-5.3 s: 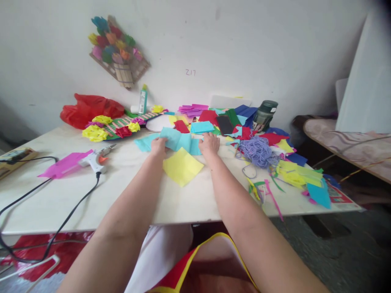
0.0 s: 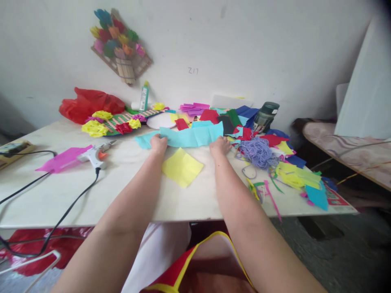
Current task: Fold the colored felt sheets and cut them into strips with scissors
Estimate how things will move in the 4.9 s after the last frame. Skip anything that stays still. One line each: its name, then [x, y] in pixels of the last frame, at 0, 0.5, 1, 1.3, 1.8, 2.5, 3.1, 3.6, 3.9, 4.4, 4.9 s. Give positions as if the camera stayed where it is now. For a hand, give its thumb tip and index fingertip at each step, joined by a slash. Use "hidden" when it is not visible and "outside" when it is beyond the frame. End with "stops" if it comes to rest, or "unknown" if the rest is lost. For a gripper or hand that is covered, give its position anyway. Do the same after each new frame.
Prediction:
long light blue sheet: [192, 137] [191, 139] [193, 138] [194, 139] [191, 137] [201, 133] [193, 144] [186, 146] [190, 146] [189, 146] [197, 143]
yellow square sheet: [182, 168] [182, 168] [182, 168] [182, 168] [182, 168] [181, 145] [203, 122] [186, 127] [187, 133] [181, 122] [179, 138]
right hand: [217, 143]/[218, 139] [213, 139]/[216, 131] [189, 146]/[192, 140] [188, 147]/[192, 140] [186, 140]/[189, 147] [190, 135]/[195, 138] [205, 125]/[203, 120] [186, 139]/[181, 125] [194, 133]/[191, 132] [187, 129]/[190, 123] [172, 150]/[173, 133]

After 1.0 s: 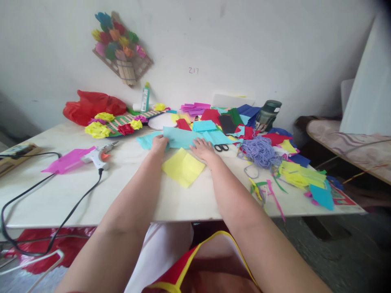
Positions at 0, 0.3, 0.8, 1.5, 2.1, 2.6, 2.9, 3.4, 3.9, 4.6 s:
long light blue sheet: [194, 138] [195, 138] [192, 137] [202, 133] [194, 144] [187, 146] [191, 146] [190, 146] [198, 143] [199, 142]
yellow square sheet: [183, 168] [183, 168] [183, 168] [182, 145] [204, 122] [187, 127] [188, 133] [182, 122] [180, 138] [180, 140]
left hand: [170, 139]/[169, 138] [170, 138]/[169, 136] [171, 138]/[171, 135] [171, 139]/[172, 135] [172, 141]/[172, 136] [174, 143]/[177, 137] [174, 142]/[175, 137] [174, 143]/[176, 137] [173, 143]/[175, 134] [168, 139]/[171, 133]
right hand: [190, 146]/[193, 140] [190, 147]/[193, 140] [187, 140]/[190, 147] [191, 135]/[196, 138] [206, 124]/[204, 120] [187, 139]/[182, 125] [195, 133]/[192, 132] [188, 129]/[191, 123] [174, 150]/[174, 133] [172, 148]/[176, 133]

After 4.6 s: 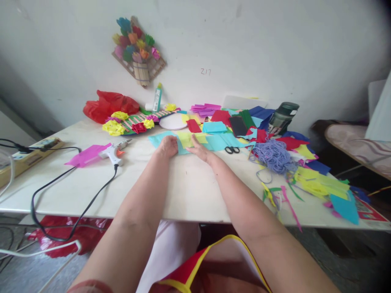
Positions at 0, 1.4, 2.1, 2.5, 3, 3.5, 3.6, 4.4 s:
yellow square sheet: [191, 140] [185, 142] [185, 142] [187, 142] [189, 143] [189, 144] [189, 144] [183, 146]
right hand: [183, 148]/[186, 133] [177, 154]/[185, 140] [179, 157]/[181, 140] [196, 141]/[197, 136] [202, 145]/[199, 140] [203, 146]/[200, 139] [203, 146]/[200, 139] [184, 152]/[186, 142]

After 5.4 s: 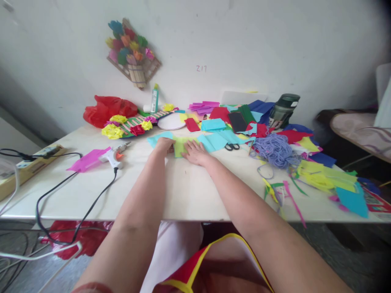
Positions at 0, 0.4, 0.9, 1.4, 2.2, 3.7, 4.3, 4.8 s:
yellow square sheet: [182, 146] [182, 147] [182, 146] [181, 147] [181, 147] [190, 148] stops
left hand: [176, 142]/[174, 141] [176, 142]/[175, 140] [177, 143]/[174, 141] [180, 142]/[174, 142] [180, 146]/[175, 143] [175, 141]/[170, 137] [170, 145]/[169, 138] [177, 134]/[183, 135]

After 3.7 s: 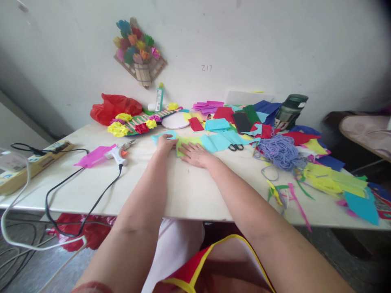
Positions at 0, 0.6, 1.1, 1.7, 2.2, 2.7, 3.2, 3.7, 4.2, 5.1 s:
left hand: [179, 140]/[174, 136] [174, 143]/[173, 137] [181, 133]/[187, 134] [190, 148]/[193, 142] [196, 151]/[196, 143] [198, 155]/[199, 145] [189, 141]/[193, 140] [192, 151]/[192, 142] [194, 150]/[194, 143] [189, 149]/[190, 140]

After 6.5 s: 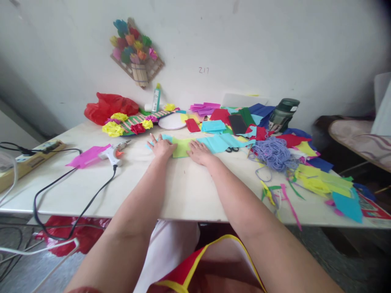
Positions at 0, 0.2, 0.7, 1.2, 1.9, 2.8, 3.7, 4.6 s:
left hand: [176, 144]/[171, 145] [175, 144]/[170, 145] [175, 143]/[170, 145] [173, 144]/[170, 145] [174, 143]/[173, 143] [180, 146]/[173, 142] [180, 142]/[175, 132] [184, 145]/[180, 138]

